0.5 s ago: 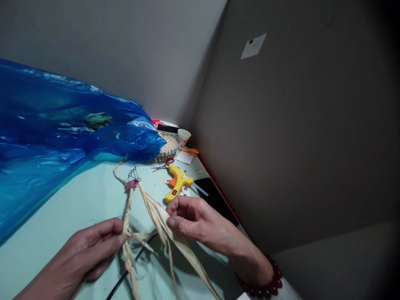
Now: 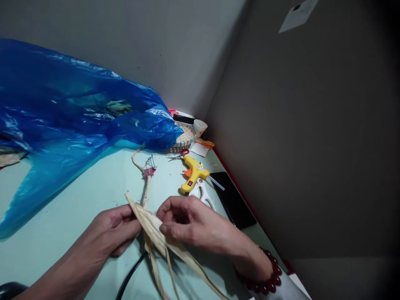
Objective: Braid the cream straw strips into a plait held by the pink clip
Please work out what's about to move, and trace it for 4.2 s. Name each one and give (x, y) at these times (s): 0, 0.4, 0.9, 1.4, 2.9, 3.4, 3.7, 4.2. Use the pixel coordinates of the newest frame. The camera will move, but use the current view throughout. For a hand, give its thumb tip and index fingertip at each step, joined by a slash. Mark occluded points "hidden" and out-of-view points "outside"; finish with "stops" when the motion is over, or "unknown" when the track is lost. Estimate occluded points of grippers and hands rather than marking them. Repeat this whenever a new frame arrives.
cream straw plait: (144, 203) (144, 203) (145, 203) (145, 214) (144, 208) stops
cream straw strip: (165, 235) (163, 229) (162, 209) (178, 193) (176, 207) (183, 191) (158, 221) (156, 224)
right hand: (161, 233)/(159, 228) (170, 228)/(165, 228) (173, 211)/(175, 216) (204, 181)/(203, 186) (183, 214)/(181, 221) (184, 199)/(186, 211) (163, 228)/(169, 237) (160, 234)/(168, 243)

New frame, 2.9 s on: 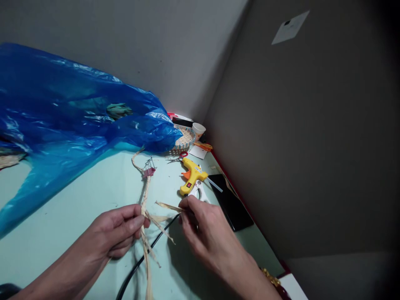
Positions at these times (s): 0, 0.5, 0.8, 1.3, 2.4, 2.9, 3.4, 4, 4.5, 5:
cream straw plait: (143, 208) (144, 210) (145, 209) (143, 211) (143, 209) (146, 211) (146, 214) (136, 212) stops
cream straw strip: (175, 208) (182, 192) (158, 221) (155, 224) (152, 221) (201, 254) (192, 250) hidden hidden hidden
right hand: (182, 215)/(180, 221) (183, 199)/(185, 211) (162, 228)/(168, 237) (159, 235)/(167, 244) (156, 224)/(154, 235) (133, 236)/(133, 242) (121, 255)/(122, 242) (116, 243)/(134, 234) (136, 224)/(134, 238) (135, 218)/(137, 231)

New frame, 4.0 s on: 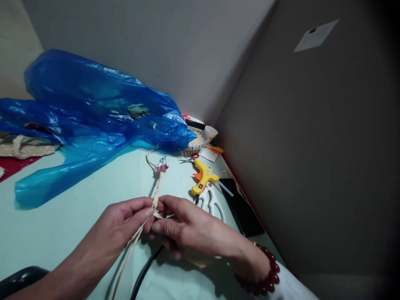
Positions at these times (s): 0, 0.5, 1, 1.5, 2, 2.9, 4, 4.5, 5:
left hand: (167, 212)/(166, 211) (159, 206)/(149, 193) (155, 206)/(151, 195) (149, 213)/(152, 207) (149, 220)/(144, 241) unknown
right hand: (140, 230)/(152, 225) (154, 217)/(152, 229) (153, 211)/(154, 222) (152, 217)/(158, 225) (155, 212)/(158, 224) (151, 211)/(161, 222) (158, 216)/(158, 226) (158, 213)/(160, 222) (160, 215)/(160, 223)

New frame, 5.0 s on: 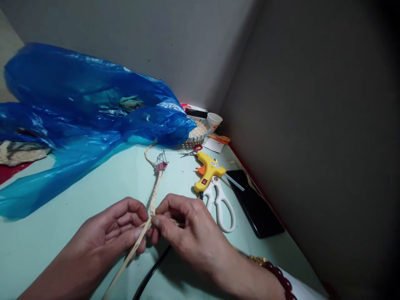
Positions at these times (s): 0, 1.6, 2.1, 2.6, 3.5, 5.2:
right hand: (155, 221)/(154, 231) (154, 210)/(157, 221) (153, 211)/(154, 225) (152, 217)/(146, 228) (153, 219)/(157, 225) (149, 220)/(154, 224)

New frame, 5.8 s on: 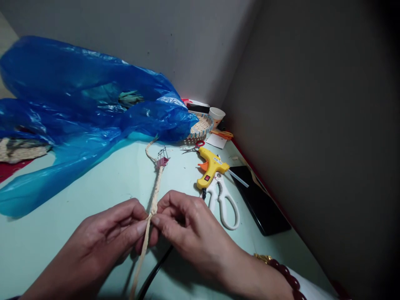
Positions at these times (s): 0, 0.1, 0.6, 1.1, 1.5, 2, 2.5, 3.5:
left hand: (156, 223)/(148, 238) (156, 223)/(149, 235) (157, 215)/(152, 232) (158, 220)/(150, 235) (150, 219)/(150, 234) (139, 234)/(153, 232) (144, 235)/(147, 235) unknown
right hand: (150, 217)/(155, 227) (148, 216)/(155, 228) (157, 219)/(159, 225) (154, 221)/(158, 229) (149, 216)/(154, 230) (152, 219)/(155, 224) (150, 216)/(151, 220) (155, 207)/(159, 218)

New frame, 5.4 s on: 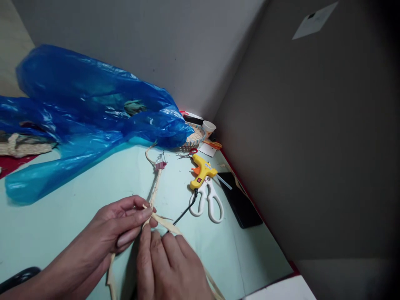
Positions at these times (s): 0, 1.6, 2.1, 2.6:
cream straw plait: (151, 203) (153, 199) (152, 198) (159, 197)
cream straw strip: (174, 230) (179, 264) (181, 269) (189, 262)
right hand: (149, 256)/(141, 233) (151, 207)/(154, 227) (150, 206)/(149, 225) (155, 204)/(156, 224)

